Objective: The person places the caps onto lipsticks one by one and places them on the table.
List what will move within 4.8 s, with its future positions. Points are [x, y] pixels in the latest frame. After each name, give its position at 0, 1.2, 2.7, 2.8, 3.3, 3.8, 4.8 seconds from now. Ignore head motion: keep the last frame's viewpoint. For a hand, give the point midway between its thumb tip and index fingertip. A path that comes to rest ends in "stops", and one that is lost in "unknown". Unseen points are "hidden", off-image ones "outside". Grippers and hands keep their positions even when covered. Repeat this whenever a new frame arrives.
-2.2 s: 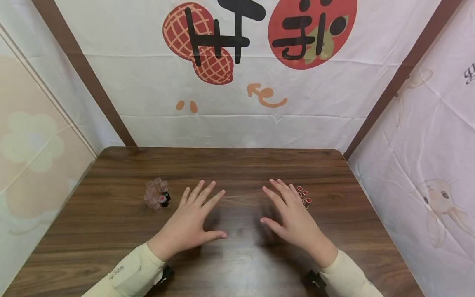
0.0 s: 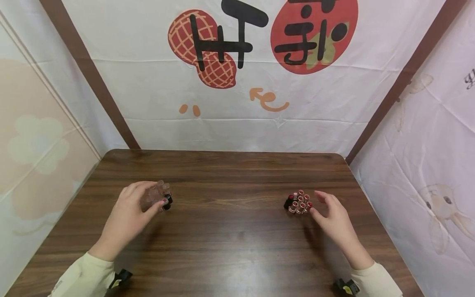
clear plastic lipstick cap: hidden [151, 198] [152, 190] [154, 189] [171, 185] [180, 184] [205, 174]
red lipstick in gold tube: [307, 206] [307, 206] [310, 210] [311, 210] [313, 209] [317, 198] [267, 191]
left hand: [151, 194] [143, 202] [140, 190] [145, 188] [166, 188] [174, 187] [196, 177]
right hand: [304, 200] [302, 207] [296, 212] [296, 213] [299, 211] [302, 202] [254, 198]

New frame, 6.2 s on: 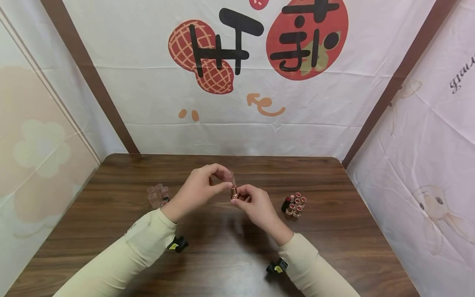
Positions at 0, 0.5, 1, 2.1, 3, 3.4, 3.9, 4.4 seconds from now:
clear plastic lipstick cap: [232, 179] [232, 183] [231, 184] [226, 178] [220, 164] [226, 167] [222, 169] [222, 170]
red lipstick in gold tube: [235, 193] [233, 193] [232, 192] [225, 185] [220, 170] [225, 173] [221, 175] [221, 176]
left hand: [222, 181] [224, 185] [223, 187] [204, 193] [188, 210] [186, 211] stops
right hand: [223, 198] [221, 196] [219, 195] [212, 191] [210, 175] [215, 177] [212, 178] [211, 179]

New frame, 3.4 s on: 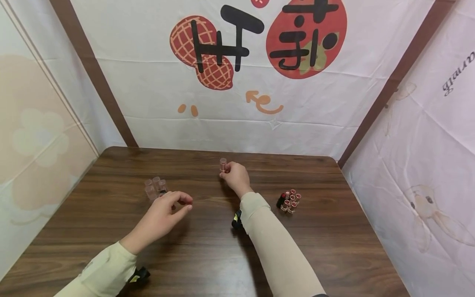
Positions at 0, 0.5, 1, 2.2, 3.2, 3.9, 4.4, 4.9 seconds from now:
left hand: [183, 204] [184, 206] [182, 207] [169, 204] [147, 195] [138, 189] stops
right hand: [213, 172] [210, 173] [209, 175] [246, 183] [287, 190] [289, 190] [290, 193] [289, 196]

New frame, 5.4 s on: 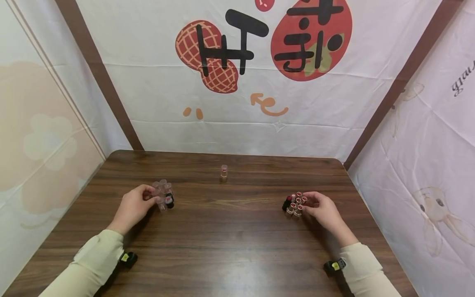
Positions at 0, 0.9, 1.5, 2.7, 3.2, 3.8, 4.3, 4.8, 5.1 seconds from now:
clear plastic lipstick cap: [156, 193] [155, 187] [165, 180] [202, 182] [213, 181] [223, 176] [232, 177] stops
red lipstick in gold tube: [304, 200] [303, 202] [306, 200] [282, 182] [263, 185] [247, 191] [239, 194] stops
left hand: [148, 194] [146, 185] [160, 180] [196, 186] [207, 185] [217, 182] [225, 182] stops
right hand: [293, 201] [291, 206] [293, 205] [269, 188] [251, 192] [237, 197] [228, 200] [226, 199] [224, 198]

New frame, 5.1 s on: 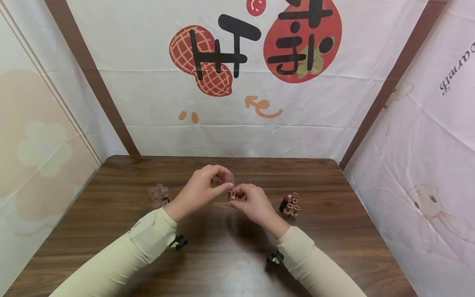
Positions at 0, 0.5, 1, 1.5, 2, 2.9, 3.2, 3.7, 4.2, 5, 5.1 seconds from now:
clear plastic lipstick cap: [230, 181] [229, 184] [228, 184] [229, 182] [231, 177] [232, 169] stops
red lipstick in gold tube: [232, 196] [231, 194] [230, 192] [229, 189] [230, 184] [232, 175] stops
left hand: [222, 182] [221, 186] [220, 186] [220, 182] [216, 184] [181, 202] [180, 202] [180, 204] [181, 202] [173, 197] [168, 195]
right hand: [220, 200] [219, 196] [218, 194] [217, 191] [218, 189] [222, 179] [224, 181] [223, 182] [229, 175] [254, 172] [258, 174]

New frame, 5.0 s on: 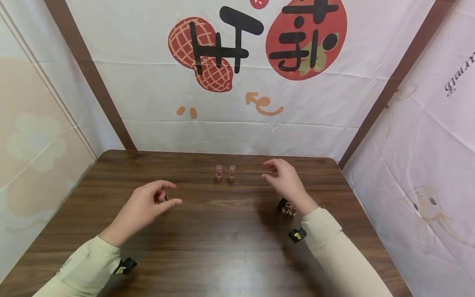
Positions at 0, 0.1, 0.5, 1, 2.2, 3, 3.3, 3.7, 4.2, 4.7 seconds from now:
clear plastic lipstick cap: hidden hidden hidden [148, 190] [148, 189] [144, 187] [143, 185] [144, 177] [156, 174] [182, 170]
red lipstick in gold tube: [293, 211] [293, 211] [293, 211] [293, 211] [293, 211] [295, 211] [295, 211] [295, 210] [308, 197] [282, 186]
left hand: [170, 196] [166, 194] [145, 185] [134, 185] [143, 188] [136, 185] [134, 181] [136, 175] [148, 171] [176, 168]
right hand: [253, 170] [258, 172] [276, 179] [287, 185] [291, 209] [284, 215] [283, 215] [284, 215] [295, 203] [271, 193]

